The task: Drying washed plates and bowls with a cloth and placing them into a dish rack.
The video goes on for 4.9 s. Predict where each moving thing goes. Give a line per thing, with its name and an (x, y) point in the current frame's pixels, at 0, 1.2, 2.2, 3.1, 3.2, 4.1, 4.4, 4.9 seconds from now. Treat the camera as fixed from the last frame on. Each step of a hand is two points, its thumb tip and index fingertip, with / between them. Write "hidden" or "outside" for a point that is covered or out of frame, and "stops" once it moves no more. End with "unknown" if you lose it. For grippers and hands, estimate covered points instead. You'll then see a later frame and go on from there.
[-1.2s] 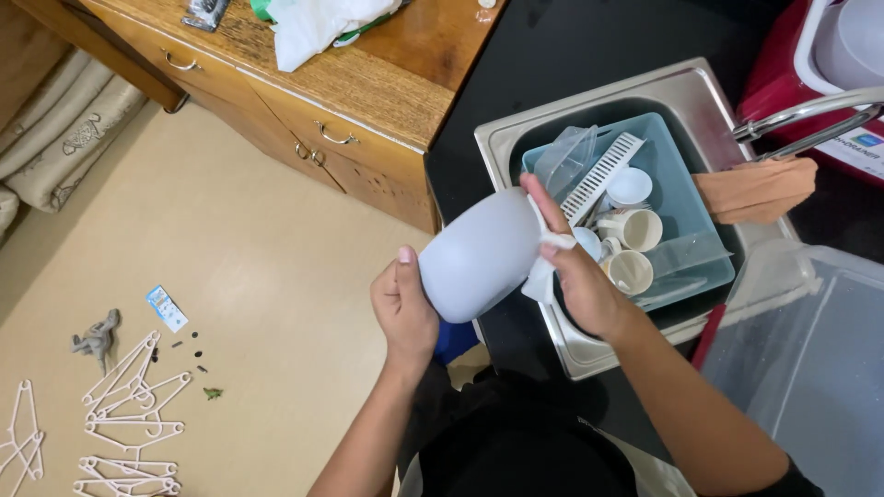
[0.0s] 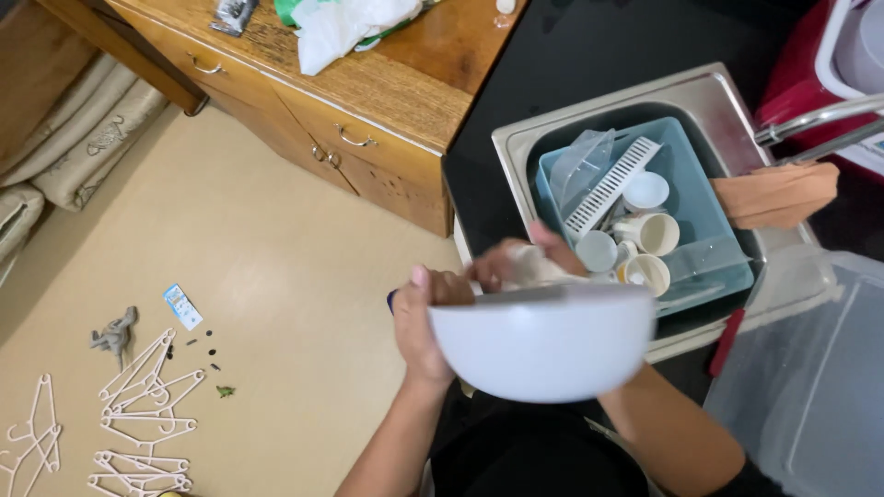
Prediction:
pale lavender plastic bowl: (541, 340) (484, 280) (518, 293) (511, 250) (523, 254) (506, 259) (514, 234) (518, 247)
white drying cloth: (532, 268) (525, 284) (670, 263) (467, 294) (473, 270) (501, 298) (494, 246) (463, 272)
left hand: (402, 267)/(431, 312) (417, 253)/(435, 289) (458, 310)/(453, 225) (458, 286)/(440, 234) (466, 293)/(447, 240) (446, 260)/(443, 226) (475, 283)/(465, 249) (448, 236)/(481, 235)
right hand: (554, 220)/(515, 261) (512, 261)/(498, 222) (650, 225)/(640, 187) (467, 332)/(457, 301) (474, 318)/(454, 291) (474, 341)/(505, 303) (476, 285)/(475, 270) (467, 330)/(457, 261)

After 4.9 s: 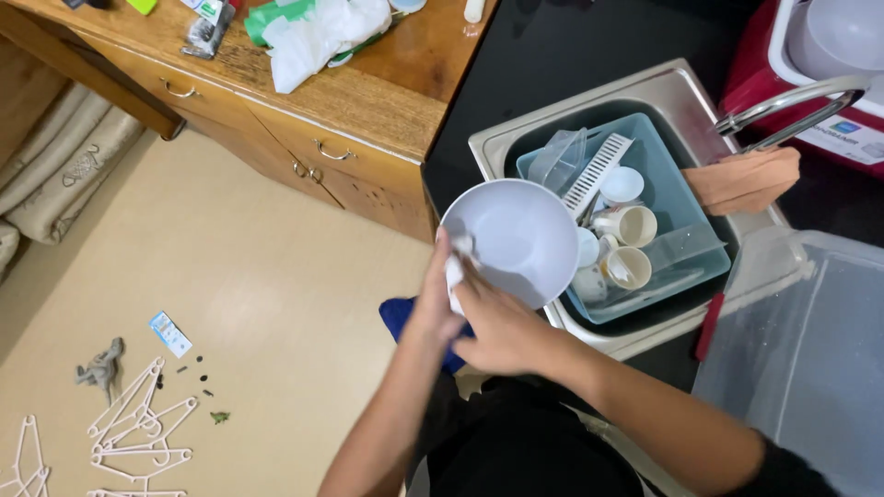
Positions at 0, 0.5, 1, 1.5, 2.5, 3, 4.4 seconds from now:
pale lavender plastic bowl: (510, 242) (502, 238) (516, 234) (516, 225) (509, 239) (572, 227) (490, 237)
white drying cloth: (457, 269) (454, 272) (473, 253) (477, 258) (506, 275) (581, 267) (522, 274)
left hand: (441, 236)/(474, 234) (454, 240)/(451, 207) (461, 241)/(460, 219) (464, 229)/(458, 206) (455, 234)/(458, 217) (564, 282)/(554, 243) (487, 308)/(457, 247)
right hand: (464, 327)/(451, 258) (457, 306)/(453, 265) (508, 246)/(465, 226) (482, 271)/(470, 268) (473, 290)/(516, 275) (588, 223)/(568, 213) (517, 238)/(506, 219)

